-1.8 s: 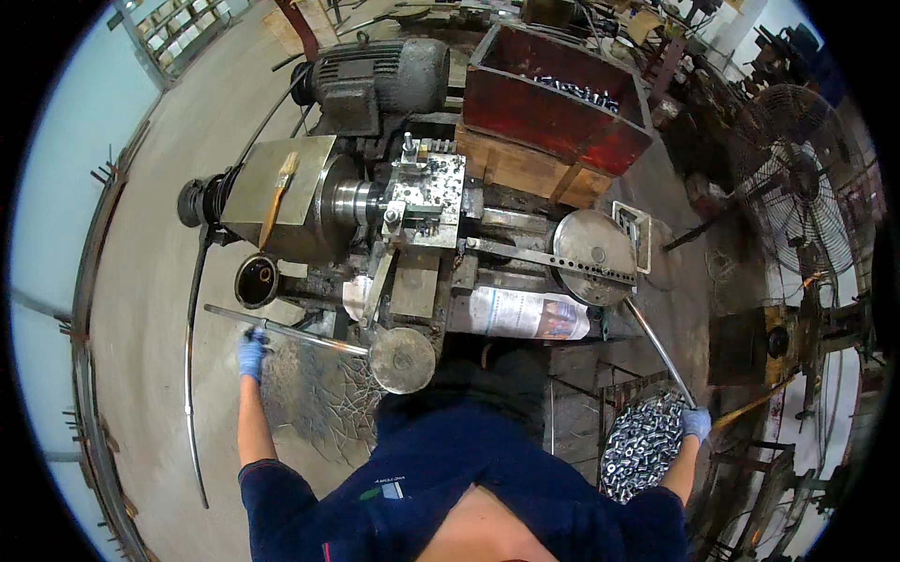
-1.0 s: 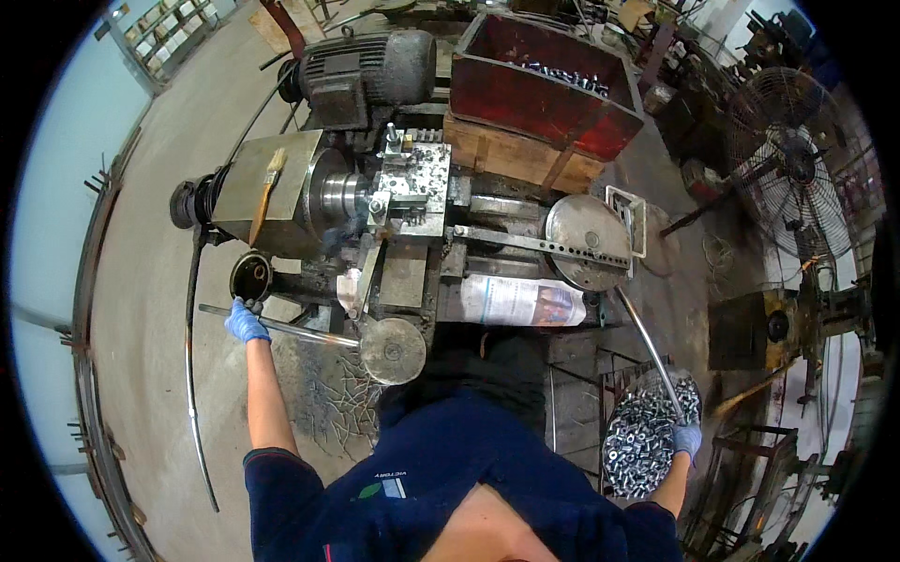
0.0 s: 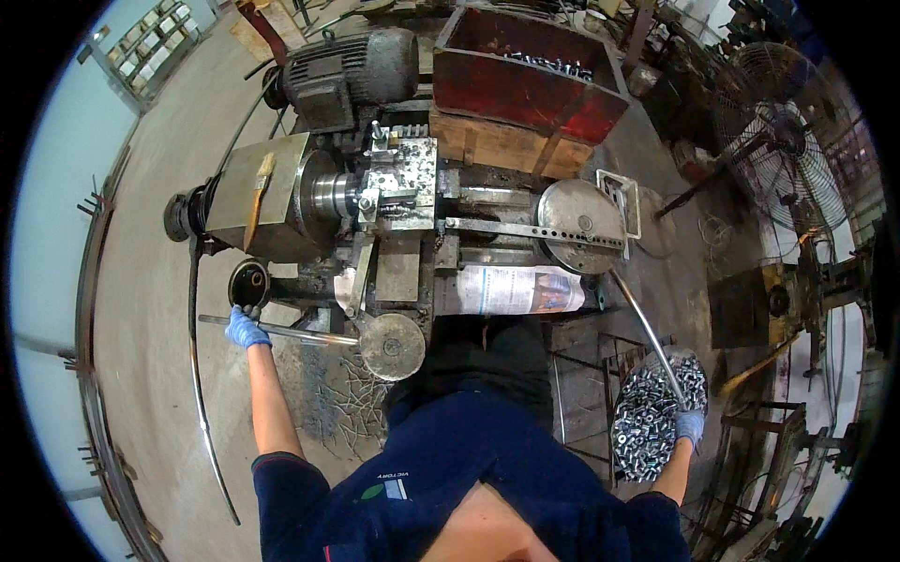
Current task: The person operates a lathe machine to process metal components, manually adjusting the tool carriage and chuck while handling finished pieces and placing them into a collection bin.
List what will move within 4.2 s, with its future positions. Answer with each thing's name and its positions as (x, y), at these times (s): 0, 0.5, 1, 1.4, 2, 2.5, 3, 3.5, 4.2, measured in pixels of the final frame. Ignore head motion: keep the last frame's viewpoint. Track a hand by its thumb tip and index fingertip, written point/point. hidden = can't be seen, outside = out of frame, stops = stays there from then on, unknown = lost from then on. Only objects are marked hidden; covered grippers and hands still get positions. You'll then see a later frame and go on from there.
steel carriage feed lever on disc: (652, 339) (652, 342) (650, 342) (650, 343) (648, 345) (654, 355) (666, 225) stops
left hand: (235, 303)/(241, 303) (236, 303)/(241, 303) (236, 303)/(241, 303) (236, 303)/(242, 302) (235, 304)/(242, 302) (235, 306)/(240, 306) (238, 311)/(247, 310) (315, 324)/(306, 324) (206, 350)/(203, 343)
right hand: (678, 412)/(691, 415) (677, 418)/(687, 421) (677, 418)/(686, 423) (674, 421)/(682, 426) (671, 424)/(679, 429) (651, 360)/(666, 353) (647, 233)/(665, 225) (560, 267)/(572, 252) (355, 340)/(347, 304)

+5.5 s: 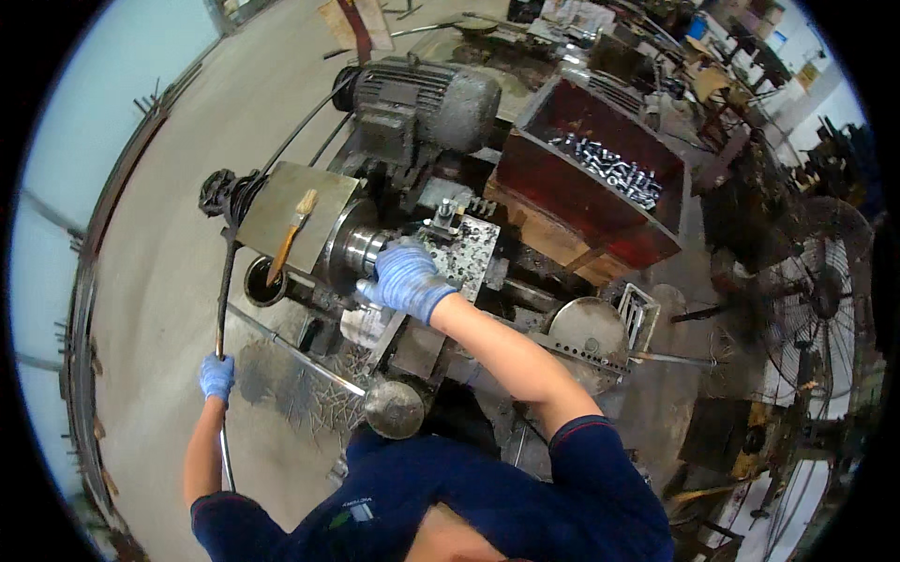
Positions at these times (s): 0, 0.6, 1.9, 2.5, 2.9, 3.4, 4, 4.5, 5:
small threaded metal fitting: (390, 256) (515, 207) hidden hidden hidden hidden hidden hidden hidden
small threaded metal fitting: hidden hidden hidden hidden hidden hidden (504, 388) (489, 447) (507, 483)
left hand: (226, 358)/(223, 363) (222, 359)/(219, 365) (279, 396)/(282, 384) (497, 434)/(494, 429) (500, 407)/(496, 403) (515, 390)/(514, 382) (512, 400)/(509, 391) (519, 458)/(509, 458) (535, 497)/(525, 491)
right hand: (362, 286)/(390, 271) (495, 215)/(515, 218) (447, 522)/(446, 529) (438, 550)/(430, 554) (444, 559)/(436, 561) outside outside (449, 548)/(452, 554) (514, 512)/(522, 503)

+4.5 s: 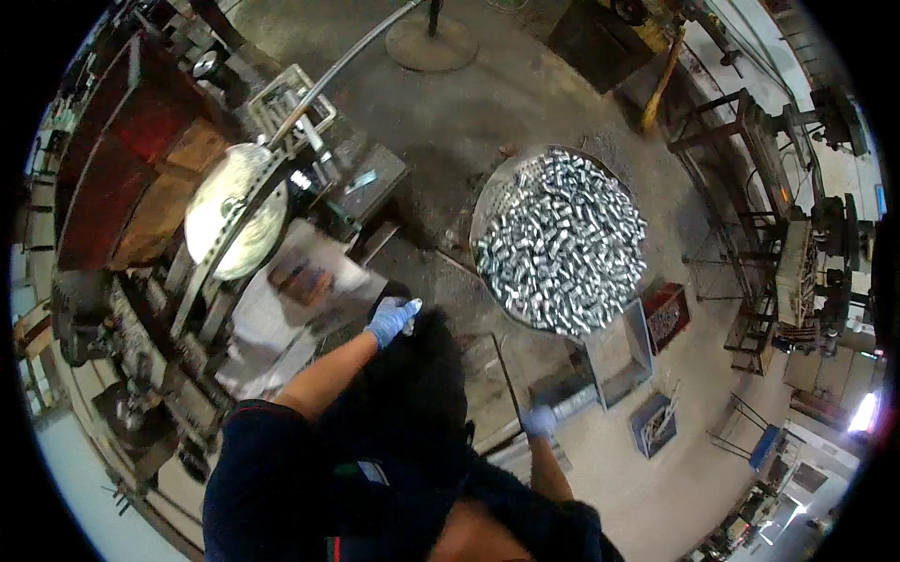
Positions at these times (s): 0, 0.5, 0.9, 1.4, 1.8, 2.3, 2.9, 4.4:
long chuck clamping lever: hidden hidden (259, 555) (259, 555) (259, 555) (268, 537) (256, 525) (244, 553)
small threaded metal fitting: (409, 323) (403, 374) (328, 418) (248, 501) (142, 400) (144, 383) hidden (145, 383)
left hand: (422, 304)/(420, 314) (410, 358)/(403, 360) (332, 409)/(321, 381) (230, 499)/(222, 461) (248, 552)/(241, 551) (292, 540)/(295, 543) (289, 539)/(291, 542) (225, 496)/(225, 491)
right hand: (523, 409)/(535, 407) (406, 401)/(409, 378) (345, 450)/(334, 433) (255, 507)/(249, 493) (155, 417)/(149, 389) (159, 403)/(156, 379) (160, 404)/(154, 378) (336, 170)/(352, 138)

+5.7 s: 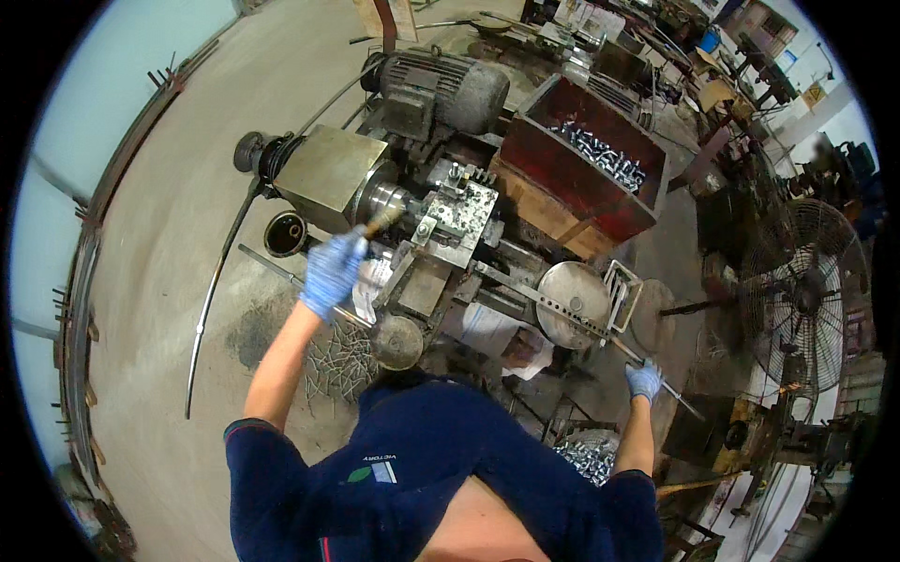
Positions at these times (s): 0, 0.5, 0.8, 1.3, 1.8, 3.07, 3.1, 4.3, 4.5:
steel carriage feed lever on disc: (657, 379) (627, 411) (606, 408) (599, 410) (598, 413) (594, 416) stops
wooden-handled brush: (374, 225) (334, 183) stops
left hand: (362, 242)/(363, 228) (286, 233)/(282, 226) (293, 277)/(300, 291) (298, 272)/(301, 278) stops
right hand: (628, 367)/(648, 359) (618, 412)/(628, 414) (612, 458)/(619, 467) (600, 471)/(608, 475) (597, 474)/(607, 477) (591, 473)/(599, 480) (591, 474)/(599, 480) (584, 477)/(591, 484) (582, 478)/(591, 484)

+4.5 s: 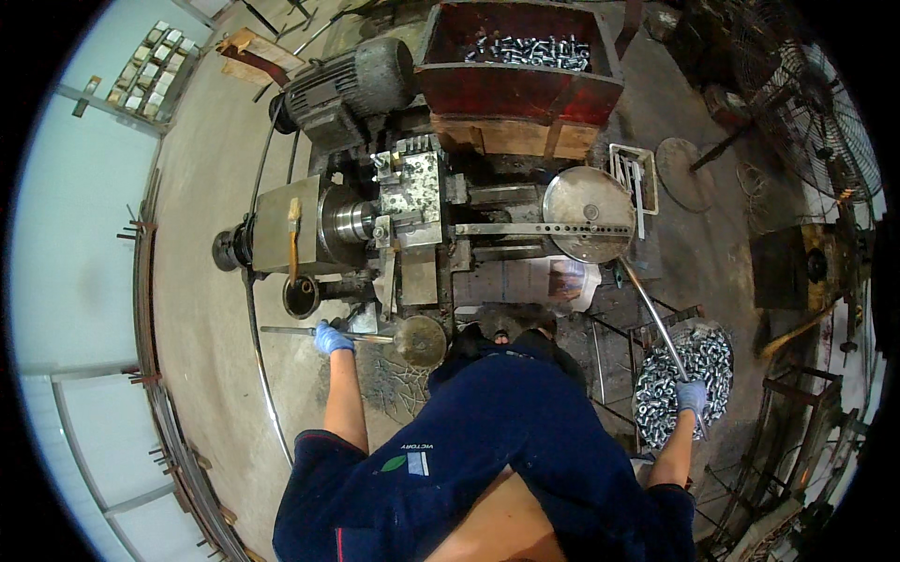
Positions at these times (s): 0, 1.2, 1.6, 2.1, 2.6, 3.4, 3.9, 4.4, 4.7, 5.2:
steel carriage feed lever on disc: (658, 322) (649, 332) (696, 249) (684, 186) stops
long chuck clamping lever: (262, 372) (262, 372) (262, 372) (262, 372) (262, 372) (267, 384) (289, 376) (252, 335) (279, 359) (279, 359)
left hand: (322, 319)/(323, 321) (322, 324)/(325, 329) (331, 327)/(335, 329) (334, 348)/(339, 353) (369, 315)/(369, 313) (267, 409)/(275, 417) (296, 408)/(311, 415) (279, 359)/(282, 355) (400, 295)/(407, 272) (461, 245)/(465, 251)
right hand: (679, 385)/(691, 387) (656, 366)/(670, 367) (702, 249)/(714, 254) (661, 253)/(682, 237) (635, 340)/(647, 340) (355, 246)/(373, 225) (359, 240)/(379, 221) (440, 124)/(461, 99) (444, 301)/(412, 292) (557, 340)/(520, 317)

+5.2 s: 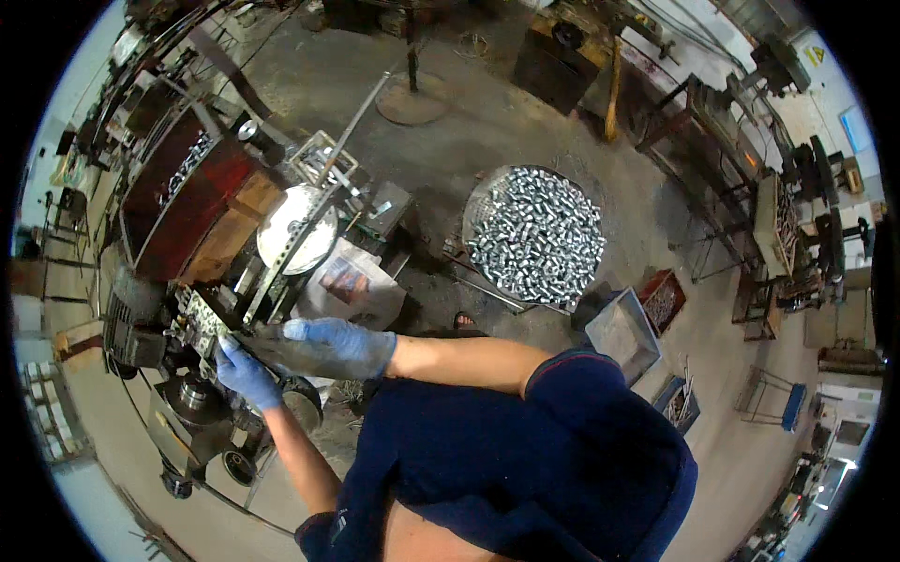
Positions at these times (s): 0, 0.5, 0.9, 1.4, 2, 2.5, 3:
left hand: (221, 338)/(236, 337) (239, 267)/(241, 269) (399, 236)/(411, 235) (463, 263)/(463, 239) (406, 322)/(405, 317) (438, 323)/(433, 308) (361, 358)/(349, 355)
right hand: (294, 331)/(267, 343) (446, 246)/(402, 257) (425, 246)/(406, 226) (468, 212)/(467, 223) (504, 167)/(489, 161) (432, 202)/(338, 190) (298, 277)/(239, 271)

